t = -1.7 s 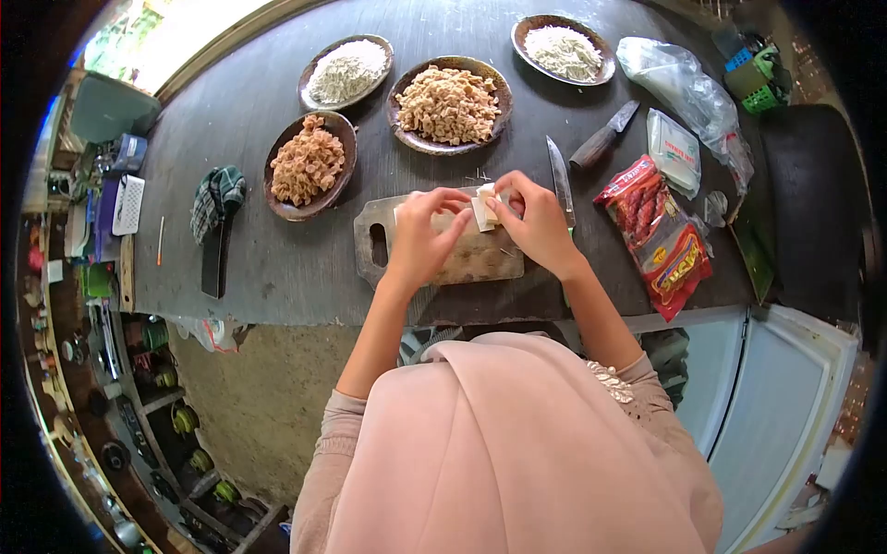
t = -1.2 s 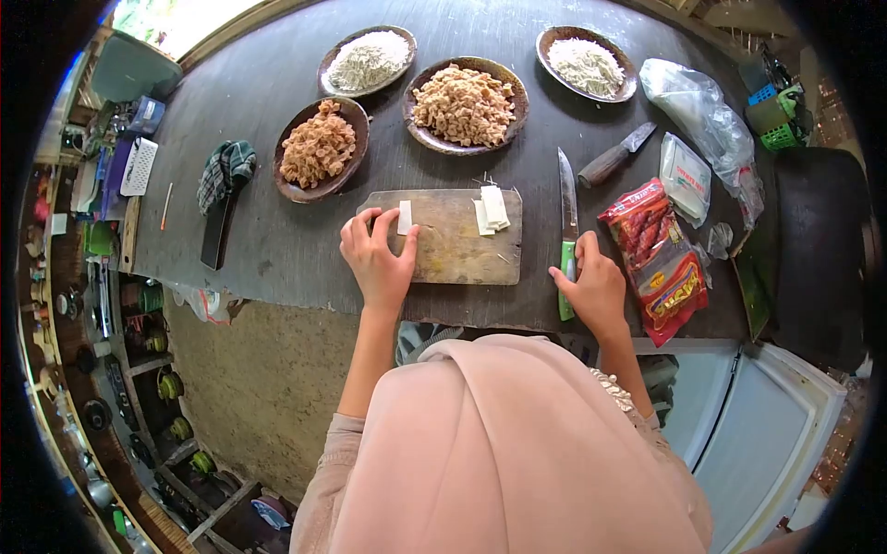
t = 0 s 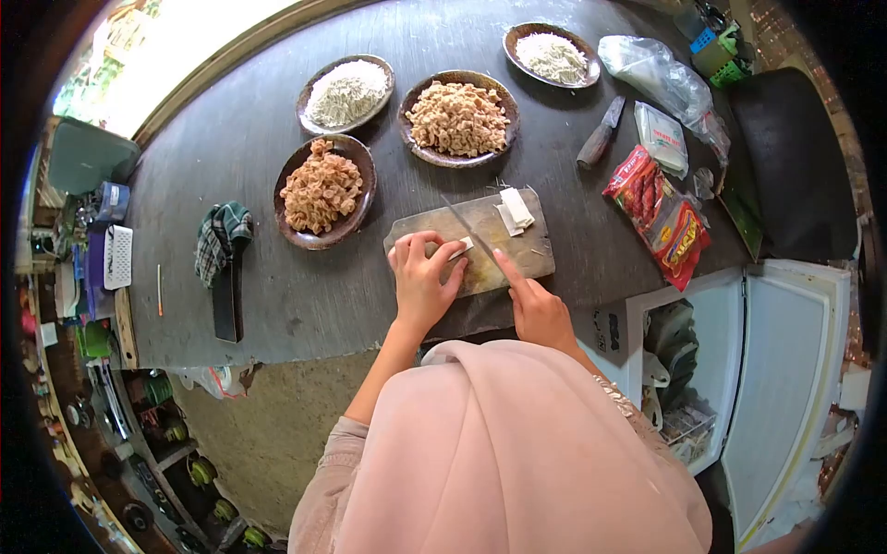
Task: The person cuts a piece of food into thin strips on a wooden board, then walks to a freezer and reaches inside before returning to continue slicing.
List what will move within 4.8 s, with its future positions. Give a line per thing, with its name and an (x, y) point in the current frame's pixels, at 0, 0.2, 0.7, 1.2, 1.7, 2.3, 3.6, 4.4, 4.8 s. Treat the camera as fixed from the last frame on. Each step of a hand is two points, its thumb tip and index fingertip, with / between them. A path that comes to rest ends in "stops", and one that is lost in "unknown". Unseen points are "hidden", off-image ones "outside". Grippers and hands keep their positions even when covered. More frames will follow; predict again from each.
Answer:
right hand: (514, 294)/(502, 250) (508, 302)/(492, 256) (505, 298)/(483, 250) (496, 302)/(481, 254) (496, 293)/(483, 249) (498, 297)/(474, 250) stops

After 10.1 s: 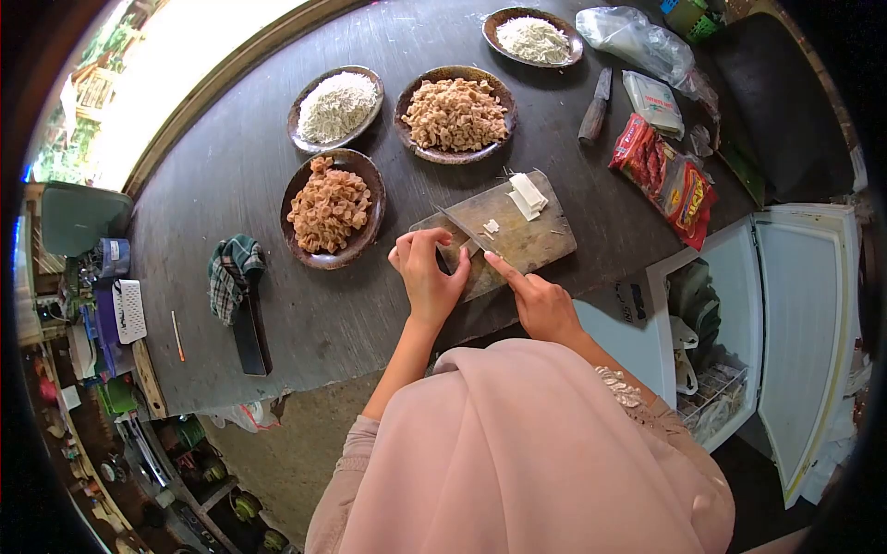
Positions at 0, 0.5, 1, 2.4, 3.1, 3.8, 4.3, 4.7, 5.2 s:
green-handled knife: (480, 247) (479, 248) (483, 250) (482, 250) (486, 247) (519, 235) (585, 225) (604, 210) (600, 215)
pale rectangular food slice: (470, 248) (470, 249) (469, 246) (470, 248) (471, 246) (538, 235) stops
wooden cutting board: (493, 240) (493, 240) (493, 240) (493, 240) (493, 240) (503, 231) (569, 221) (577, 216) (584, 213)
left hand: (462, 253)/(448, 238) (462, 252)/(449, 237) (461, 251)/(448, 236) (462, 250)/(451, 237) (462, 251)/(449, 237) (469, 247)/(437, 219) (537, 236)/(512, 211) (543, 238)/(513, 219) (546, 241)/(519, 221)
right hand: (518, 292)/(490, 254) (519, 293)/(491, 255) (520, 293)/(496, 256) (518, 292)/(493, 259) (520, 287)/(499, 253) (548, 271)/(526, 235) (605, 257)/(594, 212) (625, 236)/(614, 189) (623, 241)/(608, 205)

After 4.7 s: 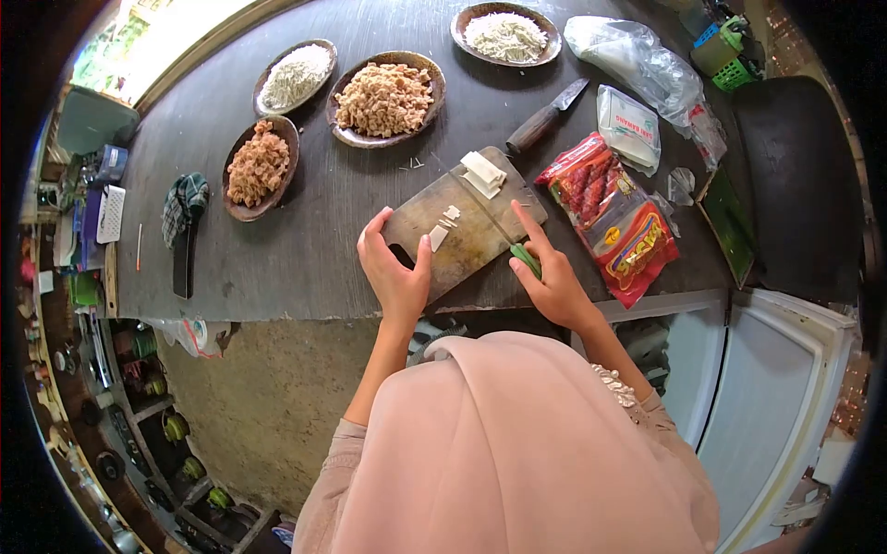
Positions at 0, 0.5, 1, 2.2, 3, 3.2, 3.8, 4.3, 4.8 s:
green-handled knife: (498, 226) (490, 230) (472, 234) (468, 236) (460, 236) (454, 225) stops
left hand: (421, 239)/(389, 212) (424, 243)/(394, 215) (437, 250)/(417, 231) (437, 243)/(429, 228) stops
right hand: (518, 262)/(517, 205) (515, 266)/(503, 221) (505, 271)/(485, 230) (492, 283)/(481, 237) (487, 286)/(469, 239) (487, 277)/(463, 228) (487, 278)/(459, 229) (490, 283)/(465, 233) (483, 273)/(459, 230)

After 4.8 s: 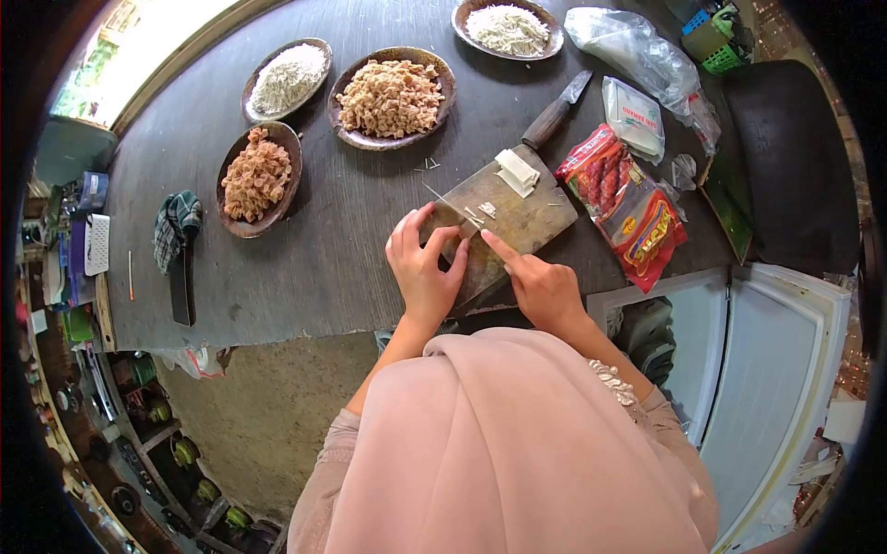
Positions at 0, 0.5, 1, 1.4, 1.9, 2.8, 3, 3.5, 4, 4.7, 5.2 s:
left hand: (461, 244)/(454, 234) (460, 245)/(451, 231) (467, 278)/(469, 239) (473, 280)/(467, 237) stops

